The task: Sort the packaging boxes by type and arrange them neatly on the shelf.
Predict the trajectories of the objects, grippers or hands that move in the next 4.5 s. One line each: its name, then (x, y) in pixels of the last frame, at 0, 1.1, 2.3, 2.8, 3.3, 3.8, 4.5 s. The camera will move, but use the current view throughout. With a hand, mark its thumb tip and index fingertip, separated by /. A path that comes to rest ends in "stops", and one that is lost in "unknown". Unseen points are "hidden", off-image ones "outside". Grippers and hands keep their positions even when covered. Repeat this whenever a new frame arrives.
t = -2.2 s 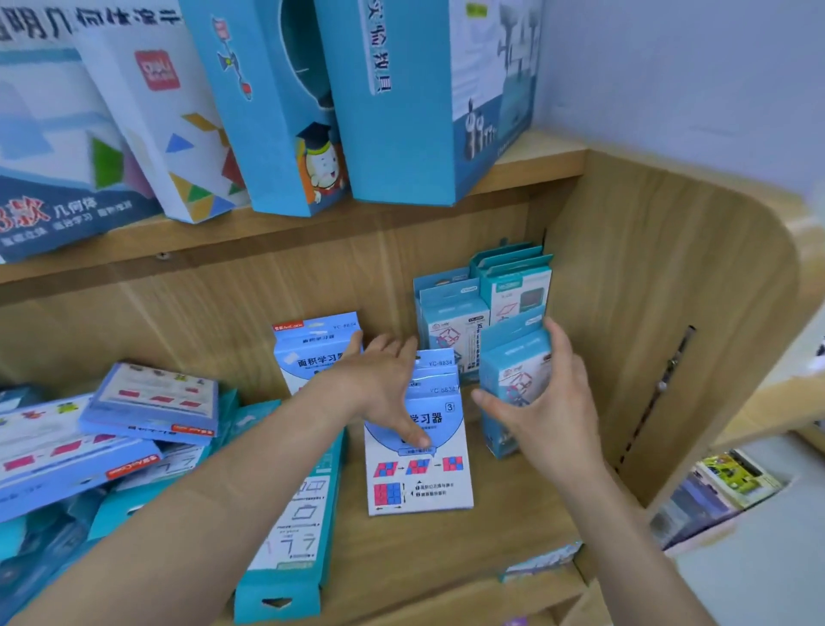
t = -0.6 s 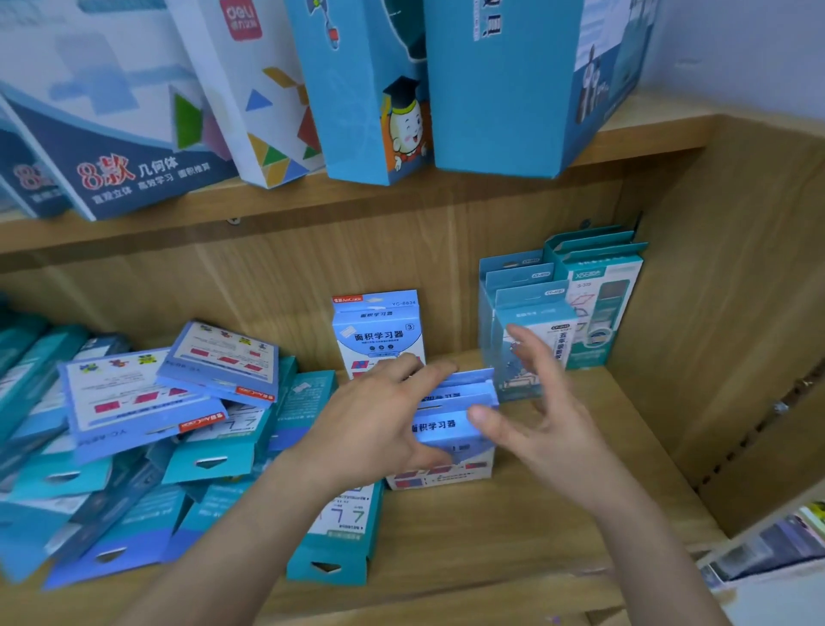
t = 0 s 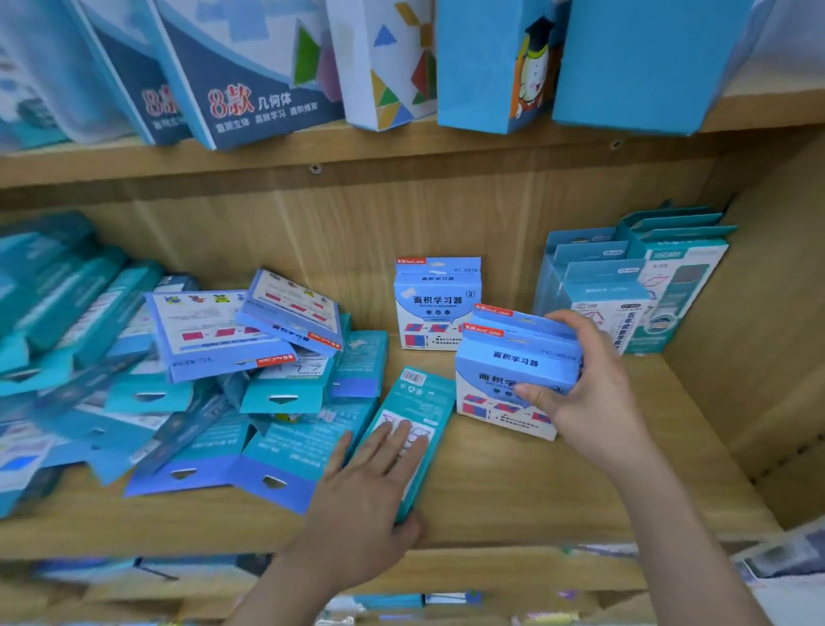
pair of blue and white area-learner boxes: (516, 372) (438, 331) (451, 321) stops
tall teal and white geometry strips box: (406, 439) (404, 474) (404, 474) (404, 474) (396, 478) (396, 462) (436, 421)
left hand: (422, 528)/(421, 453) (445, 341)/(396, 284) (444, 349)/(415, 289) (244, 347)/(271, 299) (287, 541)/(319, 460) (274, 494)/(306, 474) (265, 381)/(273, 365)
right hand: (515, 388)/(542, 319) (475, 349)/(487, 281) (466, 302)/(509, 268) (357, 387)/(354, 325) (400, 545)/(341, 431) (375, 519)/(361, 455) (445, 394)/(472, 353)

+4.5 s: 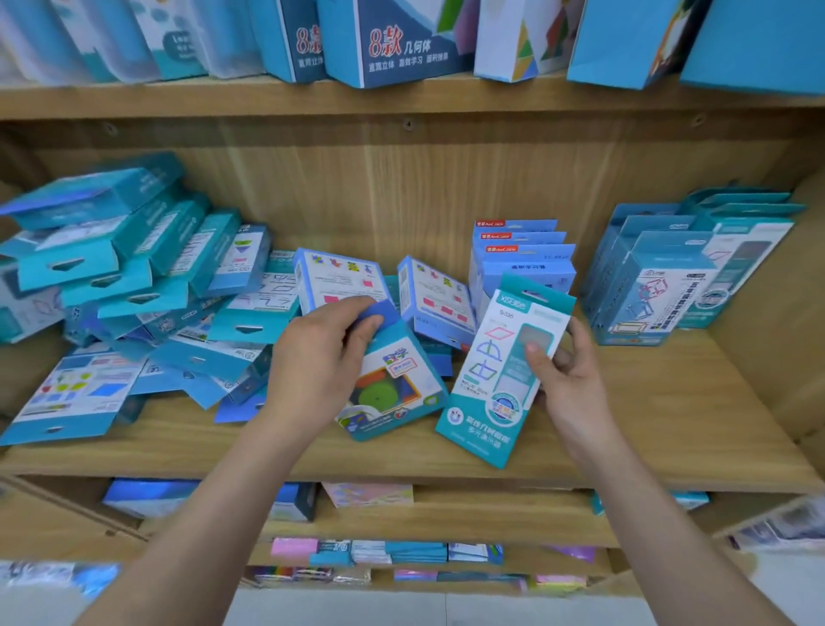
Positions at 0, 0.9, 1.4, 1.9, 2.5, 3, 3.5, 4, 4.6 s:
tall teal and white geometry strips box: (507, 370) (599, 401) (633, 374) (608, 364) (742, 393) (738, 333) (733, 304) (727, 276) (743, 277)
deli math box with green disc window: (389, 377) (484, 378) (499, 384) (485, 390) stops
left hand: (375, 313)/(374, 302) (489, 323)/(500, 309) (520, 381)/(508, 318) (474, 368)/(472, 317) (724, 405)/(697, 377) (727, 351)/(715, 344) (718, 310)/(691, 325) (680, 307)/(675, 232) (695, 285)/(706, 227)
right hand: (525, 343)/(549, 308) (632, 379)/(702, 330) (671, 340)/(686, 307) (637, 344)/(629, 319) (800, 386)/(783, 347) (746, 381)/(805, 316) (718, 359)/(761, 295) (715, 309)/(768, 262) (757, 287)/(809, 231)

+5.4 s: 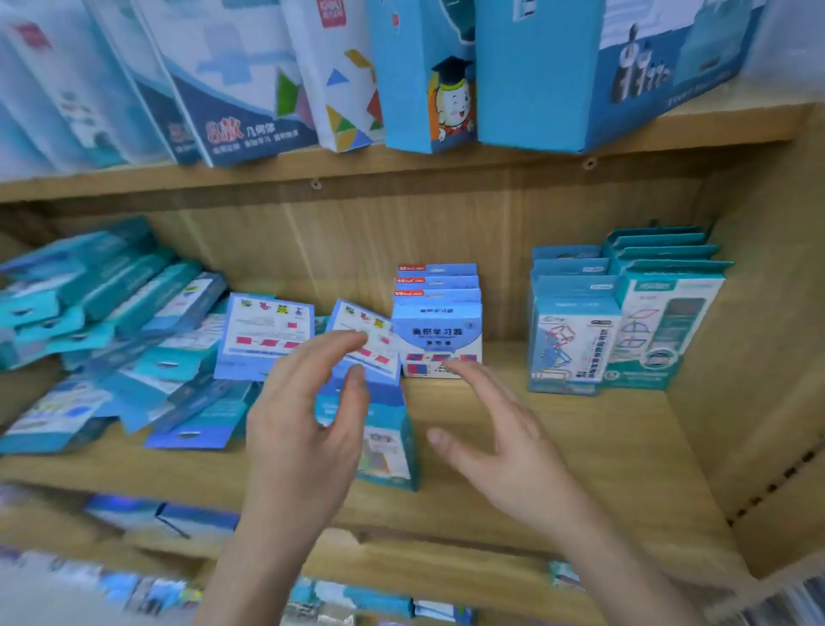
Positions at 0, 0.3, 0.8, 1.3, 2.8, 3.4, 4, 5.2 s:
deli math box with green disc window: (374, 435) (350, 434) (456, 442) (453, 461) (555, 472) stops
blue and white area-learner box: (365, 339) (365, 339) (355, 346) (330, 315) (408, 392) (376, 375) (406, 327) (426, 311)
blue and white area-learner box: (266, 338) (266, 338) (266, 338) (266, 338) (274, 340) (262, 381) (385, 405) (420, 364)
left hand: (355, 366)/(362, 331) (294, 452)/(270, 394) (327, 388)/(355, 349) (272, 311)/(285, 303) (251, 380)/(286, 348) (241, 316)/(244, 318) (384, 425)/(371, 370) (421, 388)/(415, 341)
right hand: (427, 429)/(440, 357) (350, 445)/(366, 382) (495, 407)/(505, 403) (459, 431)/(498, 393) (425, 403)/(445, 339) (344, 392)/(369, 306) (409, 408)/(420, 366) (470, 308)/(435, 316)

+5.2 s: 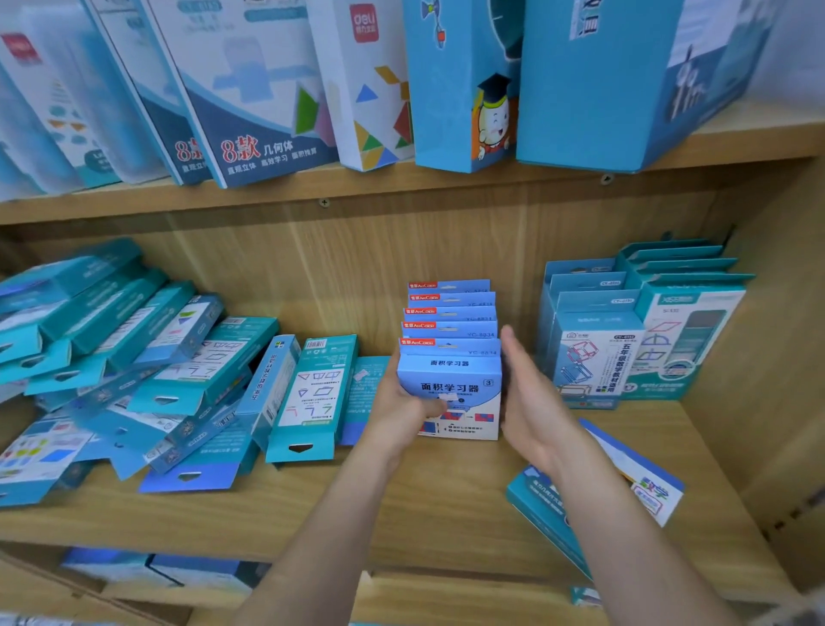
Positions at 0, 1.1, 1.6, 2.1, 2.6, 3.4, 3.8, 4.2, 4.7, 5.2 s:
deli math box with green disc window: (606, 497) (589, 502) (578, 527) (448, 457) (418, 448) stops
tall teal and white geometry strips box: (313, 396) (313, 396) (313, 396) (313, 396) (309, 393) (211, 367) (353, 335) (414, 388) (373, 439) (316, 502)
deli math box with green disc window: (363, 400) (363, 400) (363, 400) (363, 400) (363, 400) (339, 403) (325, 404) (346, 390) (266, 408) (257, 459)
left hand: (445, 410)/(436, 361) (565, 542)/(539, 469) outside/(545, 475) (432, 554)/(378, 441) (306, 445)/(310, 395) (143, 271)/(156, 304) (279, 422)/(293, 411) (309, 424)/(313, 412) (213, 347)/(217, 364) (213, 411)/(224, 404)
right hand: (499, 326)/(459, 335) (596, 495)/(630, 442) (598, 510)/(615, 465) (472, 474)/(491, 423) (427, 437)/(443, 369) (242, 392)/(231, 318) (369, 348)/(369, 323) (434, 413)/(445, 385) (392, 470)/(408, 435) (315, 543)/(368, 489)

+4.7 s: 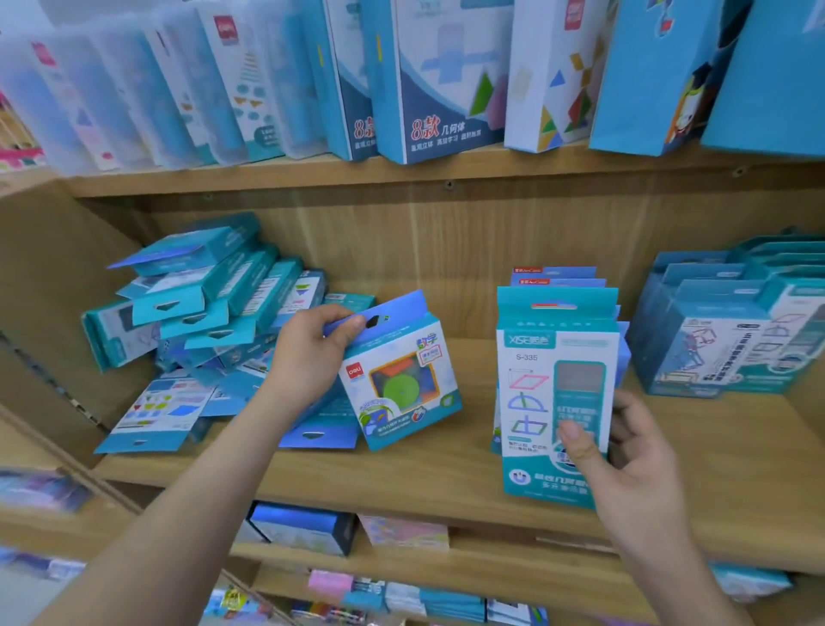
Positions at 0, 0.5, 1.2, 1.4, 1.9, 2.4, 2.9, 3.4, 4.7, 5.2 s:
tall teal and white geometry strips box: (556, 398) (513, 450) (665, 527) (666, 532) (771, 443) outside (820, 348) (820, 332) (809, 338) (809, 338)
deli math box with green disc window: (397, 374) (386, 421) stops
left hand: (359, 314)/(363, 329) (358, 372)/(363, 368) (491, 485)/(493, 480) (635, 600)/(638, 557) (713, 501)/(702, 475) (765, 429)/(749, 404) (800, 372)/(789, 333) (788, 351)/(824, 250) (713, 333)/(723, 322) (382, 438)/(359, 398)
right hand: (562, 429)/(573, 399) (506, 487)/(521, 449) (679, 541)/(668, 519) (684, 537)/(666, 518) (741, 507)/outside (823, 477)/outside (804, 391)/outside (806, 362)/outside (685, 425)/(692, 366) (576, 413)/(558, 352)

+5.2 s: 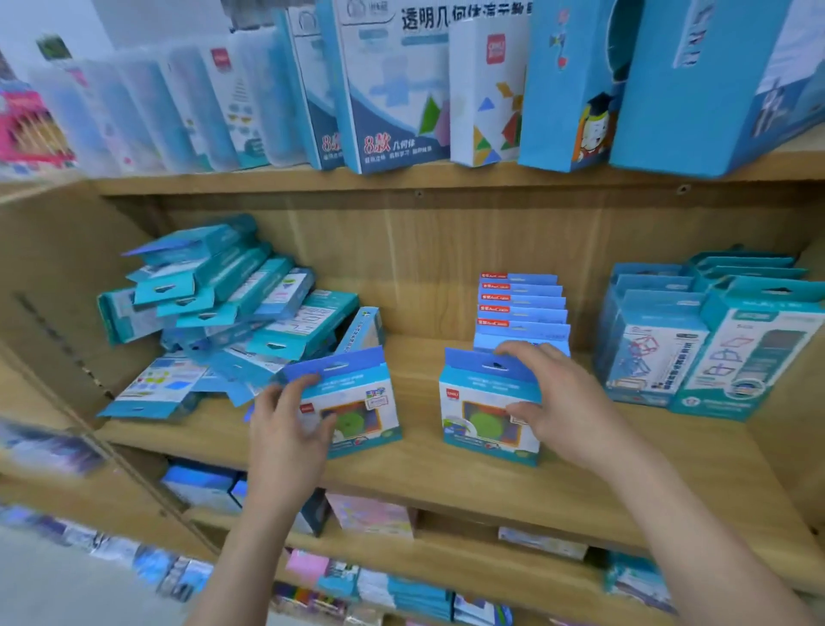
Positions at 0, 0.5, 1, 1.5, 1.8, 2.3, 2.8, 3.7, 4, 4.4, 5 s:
deli math box with green disc window: (491, 409) (581, 424) (599, 411) (599, 411) (599, 411) (599, 411) (599, 411) (599, 411) (599, 411) (574, 416) (510, 385)
deli math box with green disc window: (346, 405) (394, 413) (435, 436) (433, 426) (427, 421) (438, 419) (434, 419) (398, 309) (401, 300) (392, 300) (392, 300)
light blue geometry kit box: (361, 332) (361, 332) (361, 332) (361, 332) (361, 331) (373, 375) (359, 383) (357, 384) (364, 378) (380, 381) (372, 402)
left hand: (334, 415)/(317, 377) (371, 419)/(370, 400) (406, 436)/(410, 410) (323, 408)/(361, 393) (340, 362)/(357, 356) (342, 327)/(341, 335) (340, 384)/(356, 332) (337, 369)/(350, 320) (342, 363)/(355, 312) (364, 378)/(355, 325) (346, 412)/(350, 377)
right hand: (506, 403)/(492, 346) (603, 428)/(594, 379) (454, 457)/(432, 364) (425, 414)/(439, 376) (421, 415)/(439, 372) (455, 425)/(477, 385) (445, 429)/(466, 371) (432, 307)/(431, 282) (432, 298)/(437, 262) (520, 399)/(555, 331) (495, 386)/(520, 334)

